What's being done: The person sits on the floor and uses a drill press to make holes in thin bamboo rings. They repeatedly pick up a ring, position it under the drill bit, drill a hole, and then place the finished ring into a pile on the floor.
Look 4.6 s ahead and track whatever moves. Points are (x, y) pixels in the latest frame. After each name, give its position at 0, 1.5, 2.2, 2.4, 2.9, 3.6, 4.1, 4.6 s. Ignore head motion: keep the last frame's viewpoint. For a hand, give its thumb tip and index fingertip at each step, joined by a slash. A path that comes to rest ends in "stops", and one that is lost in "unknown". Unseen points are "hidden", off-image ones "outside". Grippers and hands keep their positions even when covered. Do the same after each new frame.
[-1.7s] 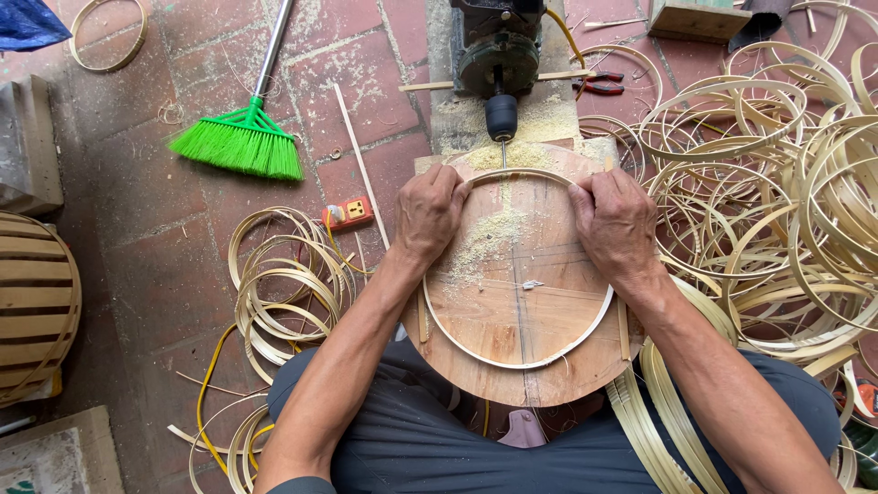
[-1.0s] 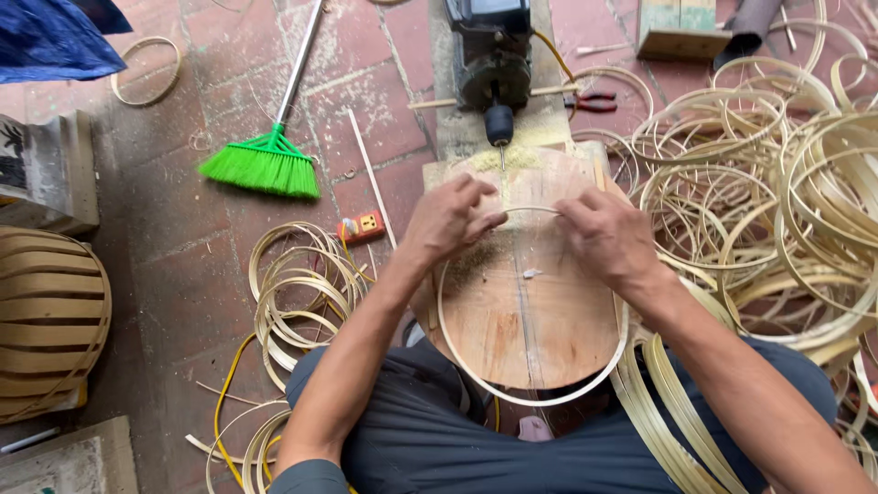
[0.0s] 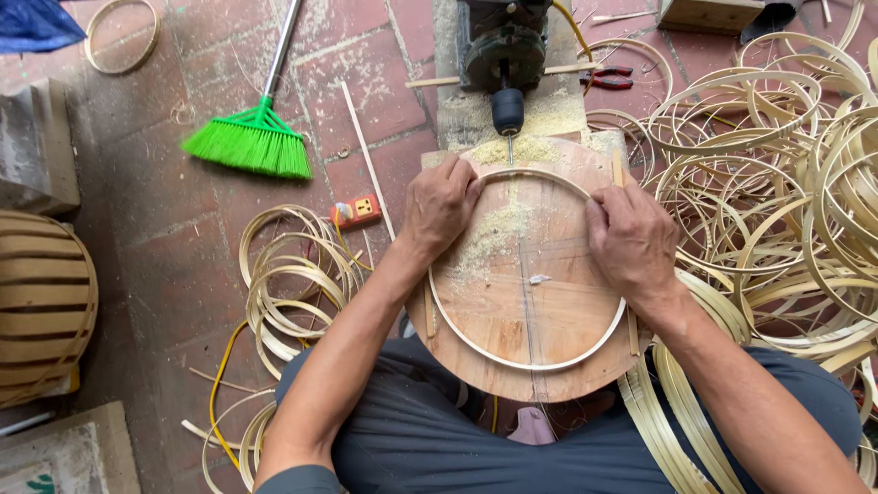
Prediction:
thin bamboo ring: hidden hidden hidden (745, 492) (790, 459) (532, 303) (518, 280) (516, 271)
left hand: (482, 183)/(467, 185) (474, 180)/(461, 184) (674, 467)/(685, 455) (669, 490)/(690, 466) (690, 370)/(725, 331) (427, 188)/(446, 188) (479, 199)/(468, 187) (471, 188)/(464, 185)
right hand: (592, 206)/(601, 207) (585, 197)/(596, 206) outside outside/(802, 489) outside (569, 209)/(577, 206) (544, 184)/(558, 186) (553, 180)/(568, 183)

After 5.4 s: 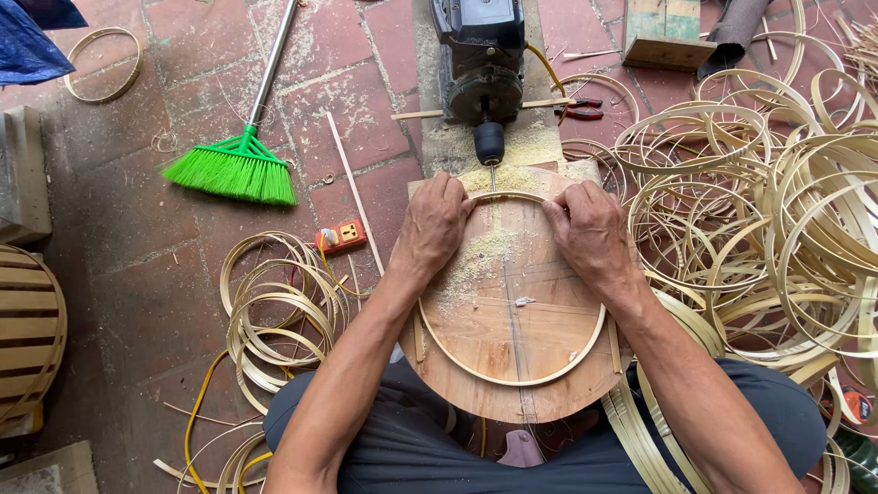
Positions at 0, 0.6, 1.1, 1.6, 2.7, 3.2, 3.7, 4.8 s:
left hand: (474, 204)/(458, 201) (473, 200)/(457, 200) (449, 232)/(438, 231) (464, 209)/(450, 211) (467, 208)/(452, 211) (462, 205)/(448, 209) (456, 212)/(445, 212) (465, 208)/(454, 211)
right hand: (545, 208)/(560, 211) (548, 205)/(561, 207) (588, 265)/(597, 252) (575, 222)/(578, 214) (563, 218)/(576, 222) (560, 215)/(571, 217) (569, 236)/(583, 219) (581, 224)/(588, 232)

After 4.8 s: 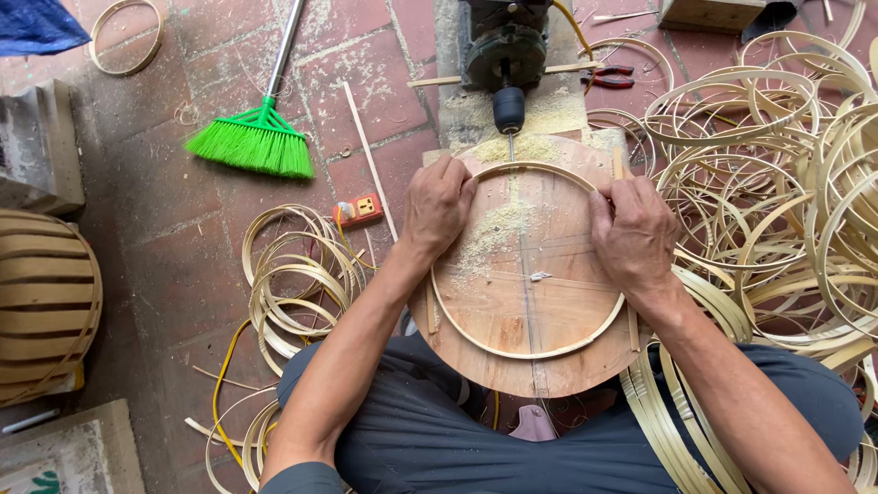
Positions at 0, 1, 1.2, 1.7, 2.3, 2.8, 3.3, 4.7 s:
thin bamboo ring: (528, 259) (525, 256) (525, 257) (525, 257) (523, 252) (520, 279) (527, 258) (524, 259)
right hand: (597, 194)/(604, 202) (585, 188)/(597, 191) (571, 182)/(588, 189) (566, 178)/(584, 184) (571, 174)/(587, 185) (577, 223)/(603, 190) (588, 186)/(591, 179) (586, 187)/(597, 192)

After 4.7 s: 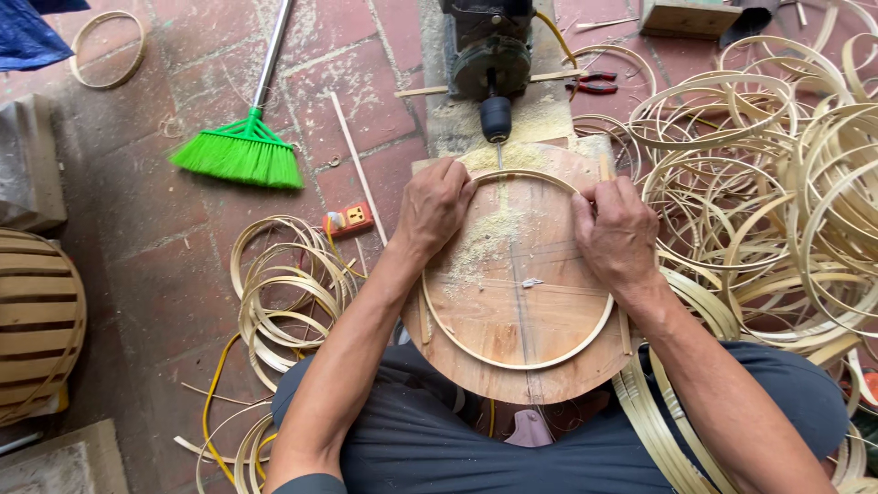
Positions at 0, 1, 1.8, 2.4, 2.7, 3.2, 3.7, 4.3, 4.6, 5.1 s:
thin bamboo ring: hidden hidden (709, 455) (793, 393) (608, 354) (507, 261) (501, 259) (499, 254) (501, 251) (497, 274)
left hand: (475, 182)/(461, 182) (475, 177)/(459, 184) (668, 437)/(669, 427) (684, 359)/(705, 309) (549, 271)/(565, 229) (441, 186)/(439, 179) (464, 172)/(450, 170) (464, 168)/(446, 167) (464, 165)/(445, 165) (450, 190)/(436, 198)
right hand: (578, 197)/(589, 201) (573, 199)/(582, 205) outside outside (736, 343)/(791, 298) (573, 186)/(573, 176) (549, 175)/(560, 179) (545, 172)/(560, 178) (546, 169)/(559, 177) (569, 226)/(586, 207)

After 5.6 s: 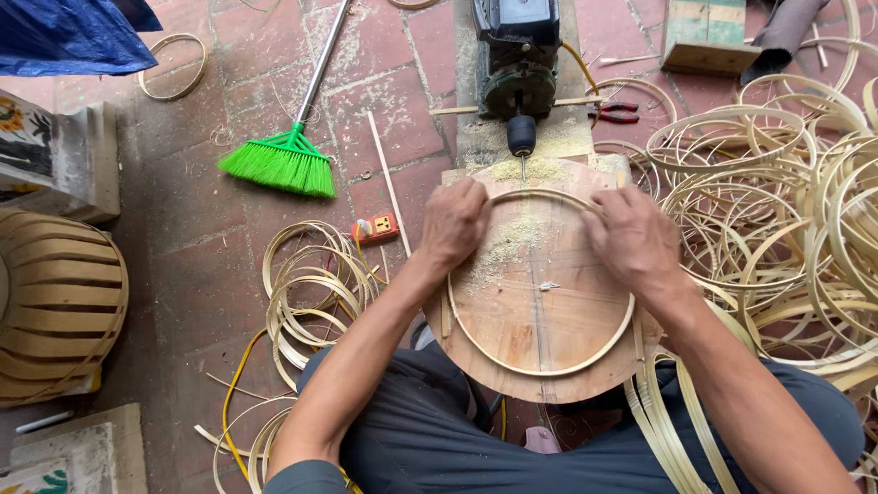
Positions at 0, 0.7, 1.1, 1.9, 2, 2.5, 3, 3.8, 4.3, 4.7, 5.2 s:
thin bamboo ring: (540, 283) (534, 272) (531, 271) (530, 273) (530, 273) (526, 271) (532, 296) (532, 268) stops
left hand: (494, 196)/(480, 203) (481, 198)/(471, 203) (480, 199)/(469, 202) (478, 201)/(468, 206) (478, 202)/(468, 206) (475, 200)/(465, 204) (459, 227)/(450, 229) (493, 190)/(478, 192) (486, 192)/(473, 192) stops
right hand: (589, 219)/(597, 206) (591, 213)/(602, 216) (585, 210)/(596, 215) (586, 209)/(596, 214) (586, 208)/(596, 215) (581, 207)/(593, 212) (607, 272)/(619, 247) (593, 207)/(596, 204) (591, 209)/(599, 209) (587, 208)/(599, 212) (583, 208)/(592, 213)

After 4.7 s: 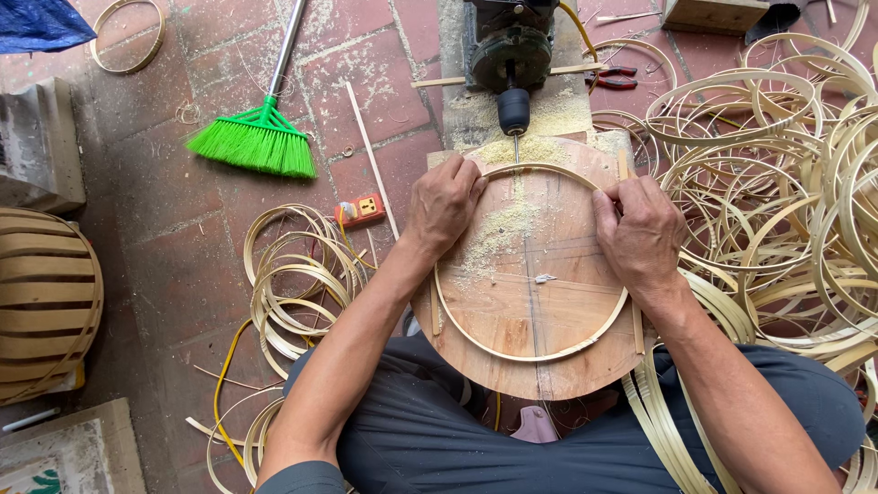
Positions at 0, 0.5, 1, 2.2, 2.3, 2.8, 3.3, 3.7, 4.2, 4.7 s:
thin bamboo ring: (531, 262) (529, 266) (528, 273) (527, 260) (530, 257) (530, 258) (527, 260) (526, 259) (524, 259) (774, 246)
left hand: (483, 179)/(469, 182) (483, 178)/(469, 183) (484, 182)/(471, 188) (487, 173)/(470, 176) (487, 175)/(470, 177) (484, 174)/(470, 177) (481, 174)/(468, 177) (481, 173)/(467, 178) (478, 173)/(463, 179) (493, 244)/(504, 233)
right hand: (596, 197)/(610, 201) (592, 197)/(603, 202) (592, 198)/(601, 206) (593, 193)/(600, 197) (591, 193)/(601, 196) (591, 190)/(600, 191) (588, 192)/(598, 195) (586, 189)/(595, 193) (584, 189)/(594, 194) outside

